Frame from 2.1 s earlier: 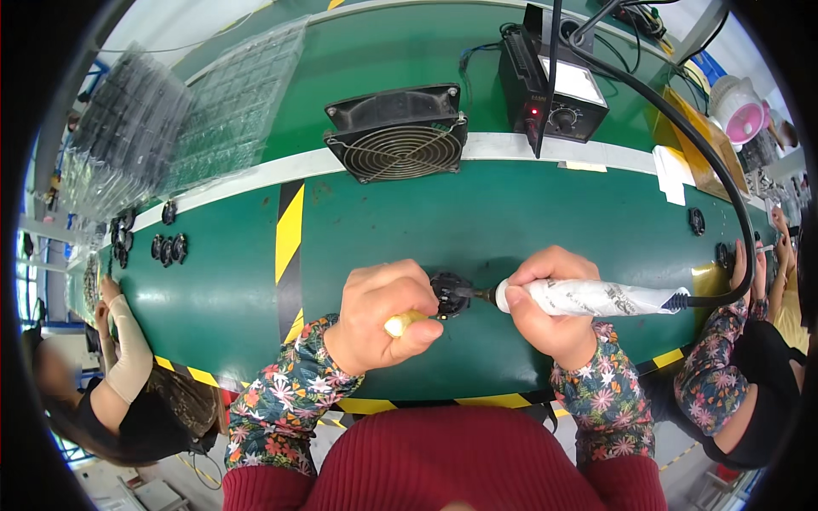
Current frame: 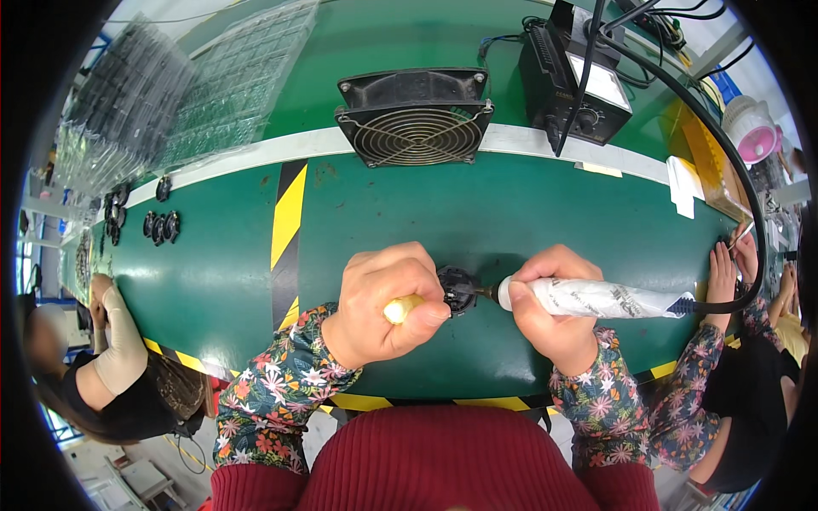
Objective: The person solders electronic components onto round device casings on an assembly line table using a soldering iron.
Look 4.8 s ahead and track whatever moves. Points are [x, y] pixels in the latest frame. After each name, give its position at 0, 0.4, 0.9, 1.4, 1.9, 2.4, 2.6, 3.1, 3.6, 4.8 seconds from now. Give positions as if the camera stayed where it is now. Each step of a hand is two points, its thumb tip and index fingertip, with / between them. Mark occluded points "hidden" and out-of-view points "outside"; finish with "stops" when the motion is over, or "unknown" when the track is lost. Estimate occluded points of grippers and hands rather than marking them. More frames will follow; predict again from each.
left hand: [456, 308]/[429, 300] [456, 308]/[429, 300] [458, 309]/[430, 301] [457, 309]/[430, 301] [458, 306]/[429, 297] [457, 304]/[430, 299] [457, 304]/[430, 299] [457, 300]/[430, 295] [456, 287]/[426, 289] unknown

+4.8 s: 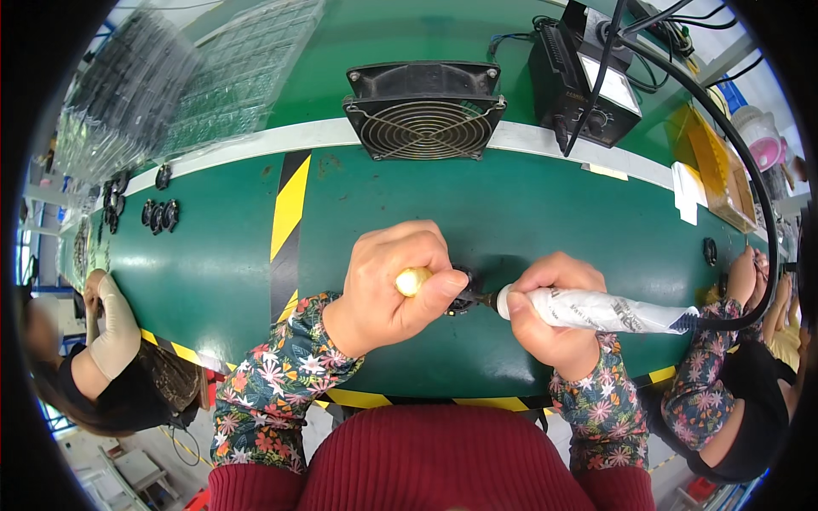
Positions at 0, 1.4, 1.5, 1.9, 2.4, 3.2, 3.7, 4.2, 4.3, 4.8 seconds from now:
white-wrapped soldering iron: [578, 309] [601, 303] [594, 300] [567, 281] [556, 291] [545, 295] [545, 293] [548, 292] [548, 292] [550, 284]
yellow-handled pick tool: hidden [443, 311] [418, 320] [400, 324] [397, 317] stops
right hand: [503, 297]/[526, 293] [556, 273]/[574, 263] [547, 272]/[565, 259] [509, 262]/[524, 254] [495, 272]/[516, 260] [489, 284]/[506, 264] [487, 278]/[506, 265] [488, 275]/[512, 263] [488, 274]/[512, 262] [490, 267]/[512, 261]

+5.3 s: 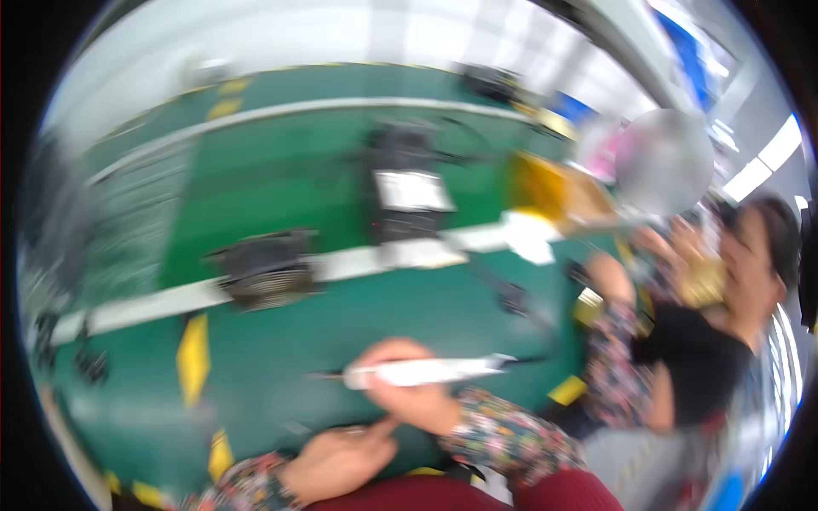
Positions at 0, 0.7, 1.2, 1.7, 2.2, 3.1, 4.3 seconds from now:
white-wrapped soldering iron: [409, 373] [433, 363] [432, 365] [430, 373] [423, 373] [422, 378] [402, 408]
yellow-handled pick tool: [314, 430] [319, 428] [316, 427] [316, 432] [304, 431] [307, 433] [336, 443]
left hand: [378, 457]/[380, 448] [391, 456]/[388, 447] [389, 457]/[386, 446] [388, 456]/[387, 445] [377, 456]/[382, 451] [384, 464]/[371, 461] [407, 474]/[419, 463]
right hand: [364, 382]/[364, 370] [398, 365]/[401, 354] [397, 367]/[401, 355] [389, 374]/[395, 360] [365, 377]/[373, 367] [365, 382]/[376, 370] [344, 425]/[343, 400]

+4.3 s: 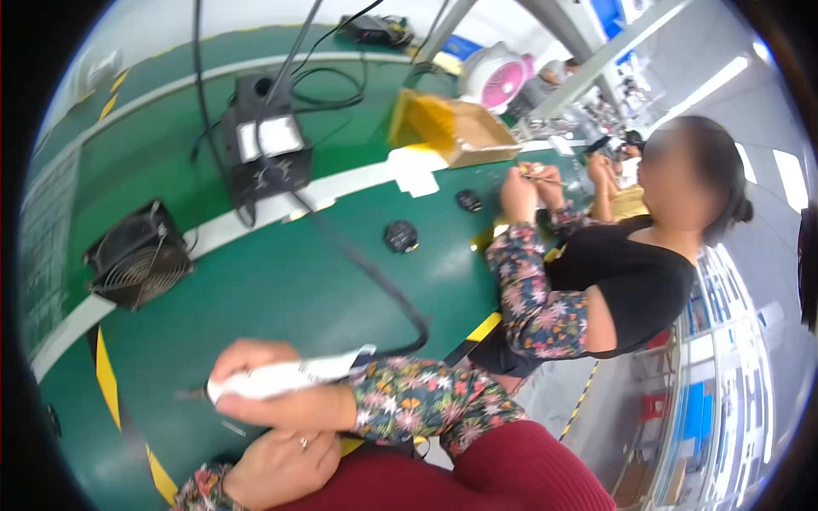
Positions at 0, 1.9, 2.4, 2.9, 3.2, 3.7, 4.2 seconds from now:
white-wrapped soldering iron: [279, 378] [303, 346] [287, 364] [292, 362] [294, 353] [288, 363] [285, 362]
yellow-handled pick tool: [239, 432] [119, 470] [129, 464] [142, 456] [152, 450] [150, 445] [147, 445]
round black device casing: hidden hidden [77, 413] [115, 395] [215, 376] [209, 378] [210, 382]
left hand: [321, 451]/[329, 436] [122, 404]/[121, 410] unknown
right hand: [224, 409]/[217, 381] [266, 357]/[265, 329] [240, 389]/[231, 366] [231, 382]/[228, 345] [232, 373]/[233, 335] [233, 384]/[229, 349] [231, 381]/[226, 354]

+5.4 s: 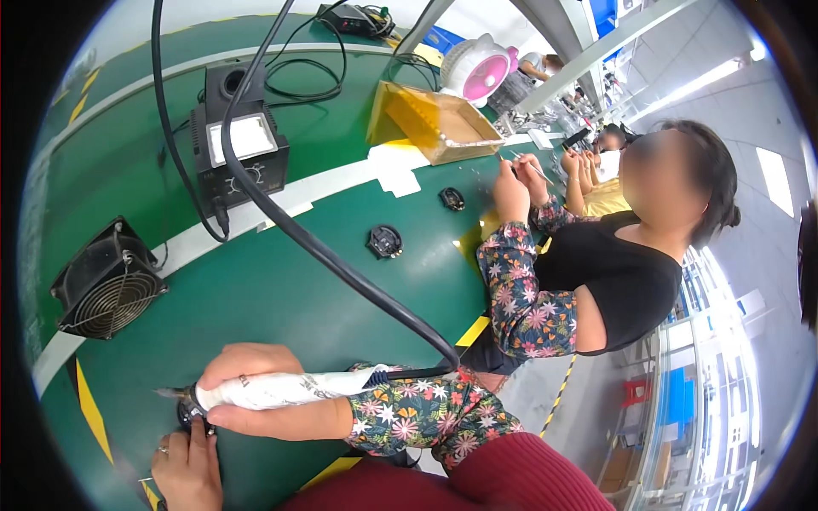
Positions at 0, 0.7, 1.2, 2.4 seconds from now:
white-wrapped soldering iron: [271, 390] [279, 372] [290, 363] [284, 376]
yellow-handled pick tool: [151, 494] [159, 502] [150, 484] [176, 486]
round black device casing: [196, 410] [203, 411] [171, 436] [171, 436]
left hand: [208, 444]/[200, 420] [212, 457]/[199, 434] [135, 509]/[144, 458] [181, 452]/[184, 460]
right hand: [216, 418]/[206, 386] [218, 396]/[215, 365] [243, 375]/[243, 350] [224, 400]/[231, 390]

